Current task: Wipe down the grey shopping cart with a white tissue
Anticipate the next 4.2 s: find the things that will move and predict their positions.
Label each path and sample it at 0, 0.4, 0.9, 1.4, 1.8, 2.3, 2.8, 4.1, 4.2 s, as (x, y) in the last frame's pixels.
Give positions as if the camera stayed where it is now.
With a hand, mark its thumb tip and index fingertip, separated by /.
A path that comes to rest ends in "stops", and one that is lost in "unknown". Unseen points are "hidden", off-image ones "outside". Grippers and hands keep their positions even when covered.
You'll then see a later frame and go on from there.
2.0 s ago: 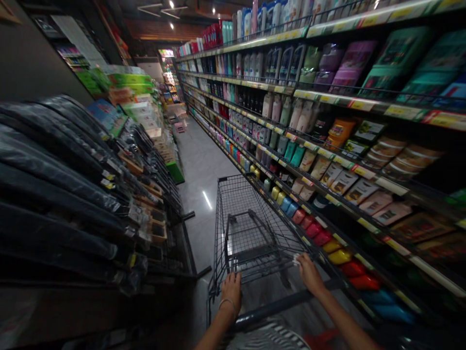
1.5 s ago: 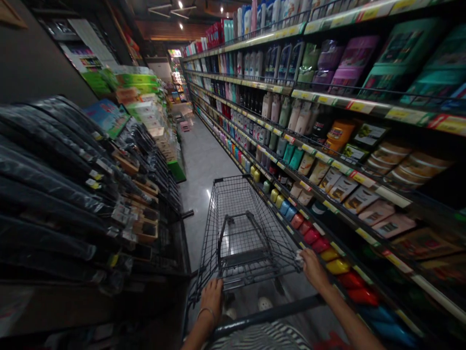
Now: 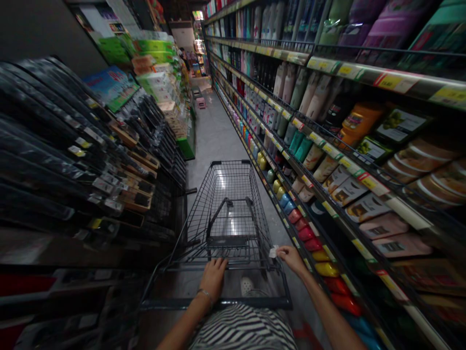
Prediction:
grey wire shopping cart: (228, 226) (227, 226) (227, 227) (227, 223) (225, 217) (225, 213) (229, 210) (233, 204) (233, 203)
white tissue: (274, 252) (284, 274) (288, 290) (281, 245) (283, 241) (252, 257) (279, 237) (261, 235) (250, 241)
left hand: (217, 276)/(228, 262) (218, 276)/(228, 261) (206, 289)/(215, 276) (204, 290)/(207, 279) (212, 276)/(213, 270) (222, 269)/(221, 265) (213, 273)/(217, 262) (215, 271)/(222, 261) (217, 269)/(224, 259)
right hand: (274, 248)/(274, 248) (286, 281)/(287, 284) (289, 296)/(290, 302) (283, 251)/(282, 252) (286, 248)/(282, 247) (258, 261)/(251, 252) (282, 241)/(277, 234) (261, 236)/(258, 235) (252, 243)/(247, 243)

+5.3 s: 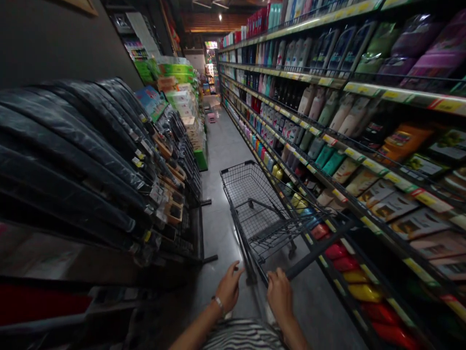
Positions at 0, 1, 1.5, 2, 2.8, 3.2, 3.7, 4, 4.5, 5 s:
grey wire shopping cart: (266, 214) (263, 215) (266, 209) (266, 205) (260, 209) (256, 220) (253, 233) (251, 243) stops
white tissue: hidden hidden hidden (281, 237) (277, 243) (280, 246) (279, 251) (273, 252) (274, 249) (266, 243)
left hand: (234, 288)/(246, 271) (246, 256)/(254, 250) (261, 256)/(268, 247) (252, 233)/(251, 230) (264, 237)/(260, 234) (261, 236)/(258, 232) (262, 240)/(260, 236) (261, 245)/(262, 236) (249, 235)/(249, 226) (260, 242)/(260, 233)
right hand: (274, 279)/(265, 276) (272, 275)/(270, 282) (293, 265)/(292, 269) (284, 239)/(277, 241) (279, 247)/(274, 247) (281, 250)/(280, 244) (279, 254)/(277, 253) (273, 256)/(271, 254) (275, 250)/(273, 249) (268, 246)/(265, 244)

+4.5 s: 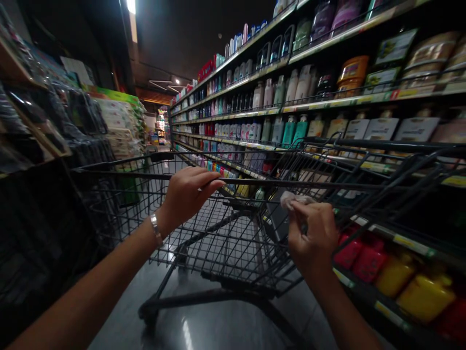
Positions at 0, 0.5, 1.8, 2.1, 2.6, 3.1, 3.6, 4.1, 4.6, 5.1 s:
grey wire shopping cart: (233, 219) (232, 223) (243, 224) (244, 227) (238, 226) (234, 225) (229, 225) (228, 226) (221, 228) (217, 230)
white tissue: (293, 201) (271, 185) (344, 216) (357, 196) (309, 204) (291, 191) (273, 195) (265, 189) (251, 184) (248, 190)
left hand: (223, 184)/(219, 179) (255, 186)/(248, 184) (255, 187)/(248, 180) (256, 187)/(249, 181) (262, 207)/(254, 176) (262, 205)/(256, 176) (252, 203)/(259, 177) (225, 204)/(227, 179) (229, 202)/(230, 180) (231, 202)/(231, 181)
right hand: (295, 208)/(291, 203) (277, 196)/(269, 188) (352, 228)/(346, 220) (363, 201)/(356, 192) (317, 209)/(310, 201) (296, 206)/(281, 194) (280, 205)/(266, 197) (270, 200)/(259, 192) (252, 200)/(237, 192) (252, 202)/(236, 194)

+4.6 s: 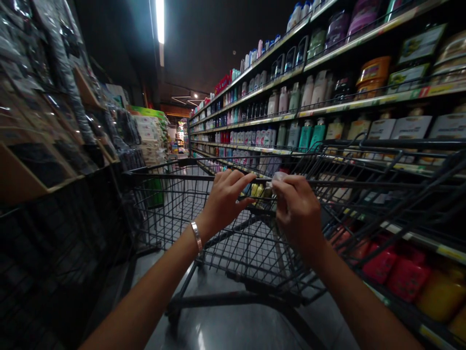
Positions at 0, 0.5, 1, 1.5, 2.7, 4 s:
white tissue: (277, 180) (275, 184) (291, 207) (300, 195) (321, 195) (287, 205)
left hand: (254, 199)/(255, 178) (256, 198)/(256, 178) (254, 198)/(257, 178) (252, 197)/(257, 176) (274, 210)/(265, 177) (257, 235)/(261, 226)
right hand: (278, 194)/(264, 187) (279, 196)/(264, 188) (298, 214)/(293, 209) (307, 204)/(303, 194) (321, 205)/(318, 196) (295, 211)/(287, 202)

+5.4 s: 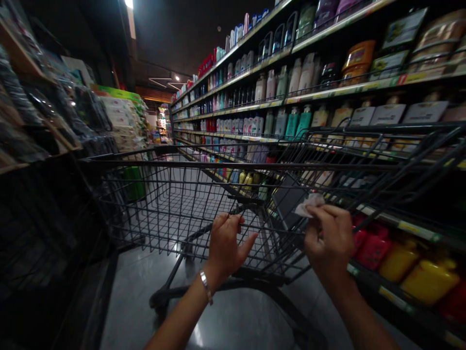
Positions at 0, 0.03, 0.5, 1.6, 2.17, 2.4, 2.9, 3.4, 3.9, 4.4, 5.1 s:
grey wire shopping cart: (226, 209) (226, 209) (228, 208) (231, 206) (233, 205) (233, 205) (235, 204) (234, 205) (235, 205) (236, 206) (233, 202)
white tissue: (309, 205) (315, 200) (284, 235) (349, 209) (339, 241) (337, 229) (347, 227) (285, 266) (313, 244) (288, 286) (281, 285)
left hand: (254, 231)/(244, 224) (255, 231)/(244, 225) (249, 226)/(242, 227) (246, 224)/(241, 226) (247, 224)/(241, 226) (247, 224)/(241, 226) (246, 224)/(240, 225) (247, 224)/(241, 226) (247, 224)/(241, 225) (248, 227)/(241, 218) (238, 266)/(243, 249)
right hand: (314, 216)/(305, 208) (317, 212)/(308, 204) (285, 247)/(275, 239) (352, 214)/(352, 210) (341, 251)/(335, 244) (338, 242)/(329, 231) (343, 241)/(339, 235) (294, 274)/(283, 269) (326, 251)/(317, 243) (302, 290)/(287, 282) (291, 289)/(278, 283)

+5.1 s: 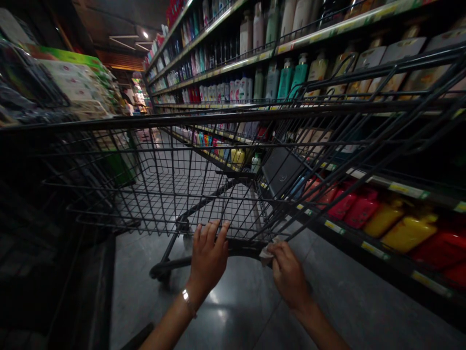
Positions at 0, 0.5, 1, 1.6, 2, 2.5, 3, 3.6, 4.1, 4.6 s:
grey wire shopping cart: (215, 175) (211, 177) (206, 178) (205, 180) (203, 182) (202, 182) (196, 182) (190, 190) (191, 197) (192, 202)
white tissue: (268, 252) (270, 226) (269, 226) (240, 244) (250, 225) (245, 234) (236, 219) (243, 234) (251, 237) (253, 250)
left hand: (224, 239)/(228, 223) (230, 244)/(232, 225) (230, 246)/(232, 225) (229, 247)/(232, 226) (230, 249)/(233, 226) (225, 253)/(231, 235) (212, 214)/(206, 192) (213, 232)/(214, 203) (232, 237)/(236, 210) (230, 240)/(242, 217)
right hand: (278, 254)/(265, 250) (281, 233)/(269, 225) (281, 230)/(270, 220) (253, 245)/(240, 238) (263, 224)/(256, 220) (254, 237)/(245, 231) (246, 226)/(234, 220) (256, 238)/(241, 230) (262, 244)/(248, 236) (267, 253)/(253, 247)

